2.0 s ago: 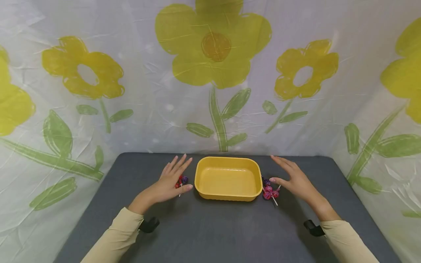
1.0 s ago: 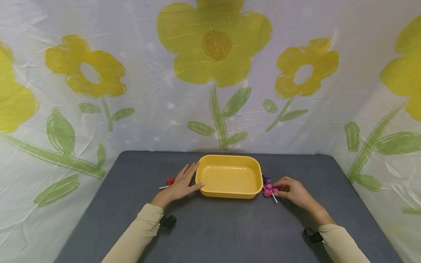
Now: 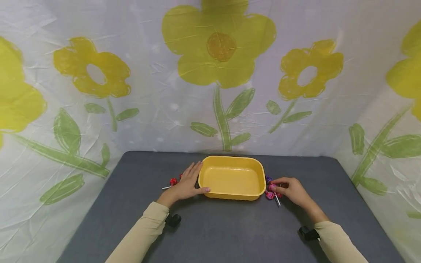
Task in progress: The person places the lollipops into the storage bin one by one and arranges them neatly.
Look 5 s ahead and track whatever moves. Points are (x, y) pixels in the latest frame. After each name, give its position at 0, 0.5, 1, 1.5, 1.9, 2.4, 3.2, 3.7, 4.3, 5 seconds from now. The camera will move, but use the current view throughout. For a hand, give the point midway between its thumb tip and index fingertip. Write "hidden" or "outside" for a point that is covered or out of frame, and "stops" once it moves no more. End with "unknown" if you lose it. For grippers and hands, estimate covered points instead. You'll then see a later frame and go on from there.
pink lollipop: (272, 188) (271, 179) (265, 172) (259, 169) (253, 162) (242, 156) (223, 158) (218, 162) (212, 165) (210, 171)
right hand: (267, 185) (266, 175) (258, 168) (253, 165) (247, 158) (236, 151) (219, 155) (214, 158) (209, 162) (206, 167)

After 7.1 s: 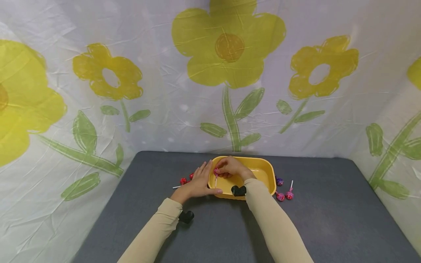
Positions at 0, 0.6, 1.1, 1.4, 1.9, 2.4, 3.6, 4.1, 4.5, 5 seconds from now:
right hand: (212, 170) (215, 158) (228, 154) (242, 154) (266, 163) (278, 177) (287, 195) stops

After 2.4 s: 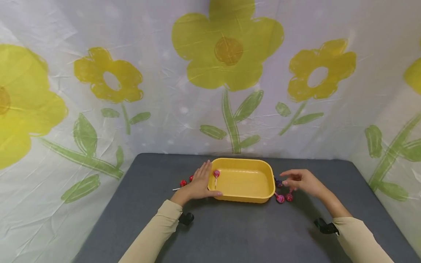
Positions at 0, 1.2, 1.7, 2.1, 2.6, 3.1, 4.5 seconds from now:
pink lollipop: (289, 197) (292, 198) (292, 198) (292, 198) (292, 198) (292, 199) (276, 159)
right hand: (277, 179) (286, 197) (285, 198) (284, 195) (285, 195) (285, 195) (270, 156)

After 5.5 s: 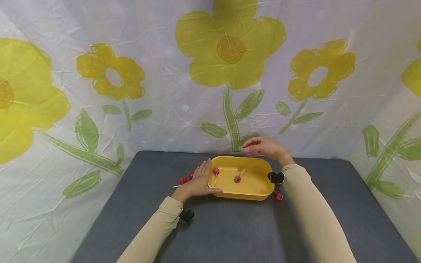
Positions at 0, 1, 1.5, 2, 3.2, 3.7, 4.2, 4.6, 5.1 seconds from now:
pink lollipop: (238, 178) (238, 183) (238, 184) (234, 185) (224, 173) stops
right hand: (241, 149) (231, 176) (232, 183) (229, 179) (220, 170) stops

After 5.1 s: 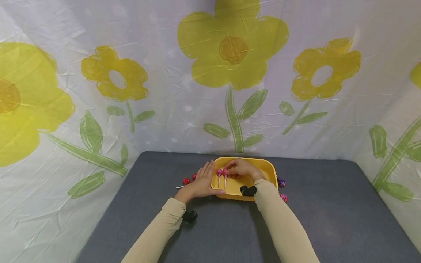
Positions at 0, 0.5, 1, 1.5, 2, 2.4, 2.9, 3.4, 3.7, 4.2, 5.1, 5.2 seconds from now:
right hand: (222, 171) (221, 171) (220, 171) (220, 170) (219, 169) (220, 166) (226, 161) (240, 160) (251, 160) (272, 165) (279, 188) (279, 190)

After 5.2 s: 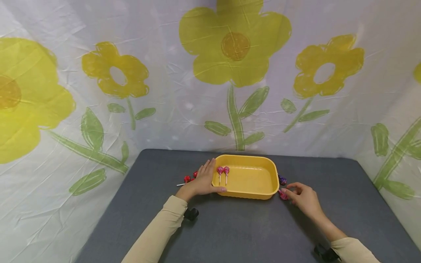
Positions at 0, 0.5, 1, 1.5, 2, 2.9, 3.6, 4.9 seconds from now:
pink lollipop: (284, 195) (283, 193) (289, 193) (292, 193) (290, 192) (290, 193) (294, 184) (270, 156)
right hand: (280, 188) (278, 194) (284, 192) (286, 191) (285, 189) (284, 189) (287, 180) (264, 153)

